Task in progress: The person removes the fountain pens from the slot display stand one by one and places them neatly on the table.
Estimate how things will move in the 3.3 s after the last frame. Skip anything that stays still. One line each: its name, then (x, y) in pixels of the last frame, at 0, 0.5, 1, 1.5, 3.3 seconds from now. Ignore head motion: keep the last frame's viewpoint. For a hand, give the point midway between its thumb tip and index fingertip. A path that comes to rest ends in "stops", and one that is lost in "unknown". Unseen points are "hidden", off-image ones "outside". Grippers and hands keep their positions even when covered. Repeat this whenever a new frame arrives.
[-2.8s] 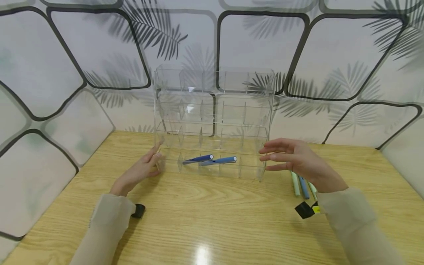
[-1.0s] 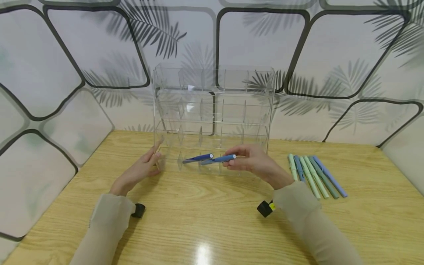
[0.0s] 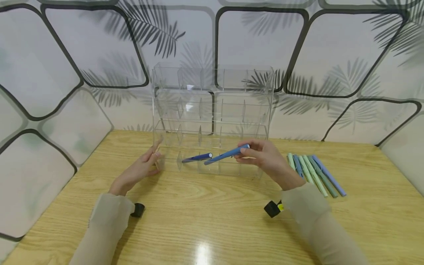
medium blue fountain pen: (227, 155) (237, 152) (250, 152) (269, 149) (328, 156)
right hand: (238, 149) (251, 147) (265, 146) (285, 143) (335, 142)

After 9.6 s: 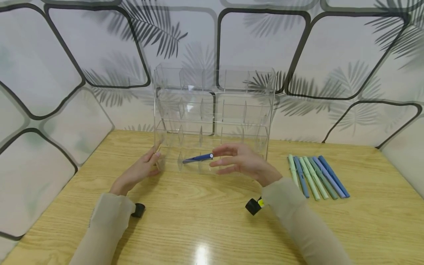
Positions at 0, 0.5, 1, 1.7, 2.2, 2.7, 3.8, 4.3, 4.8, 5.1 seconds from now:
dark blue fountain pen: (198, 158) (198, 158) (195, 157) (201, 151) (212, 149) (222, 147) (266, 152) (287, 153) (305, 154) (310, 157)
right hand: (215, 157) (208, 157) (199, 158) (206, 149) (221, 147) (231, 145) (275, 147) (291, 144) (306, 144) (310, 145)

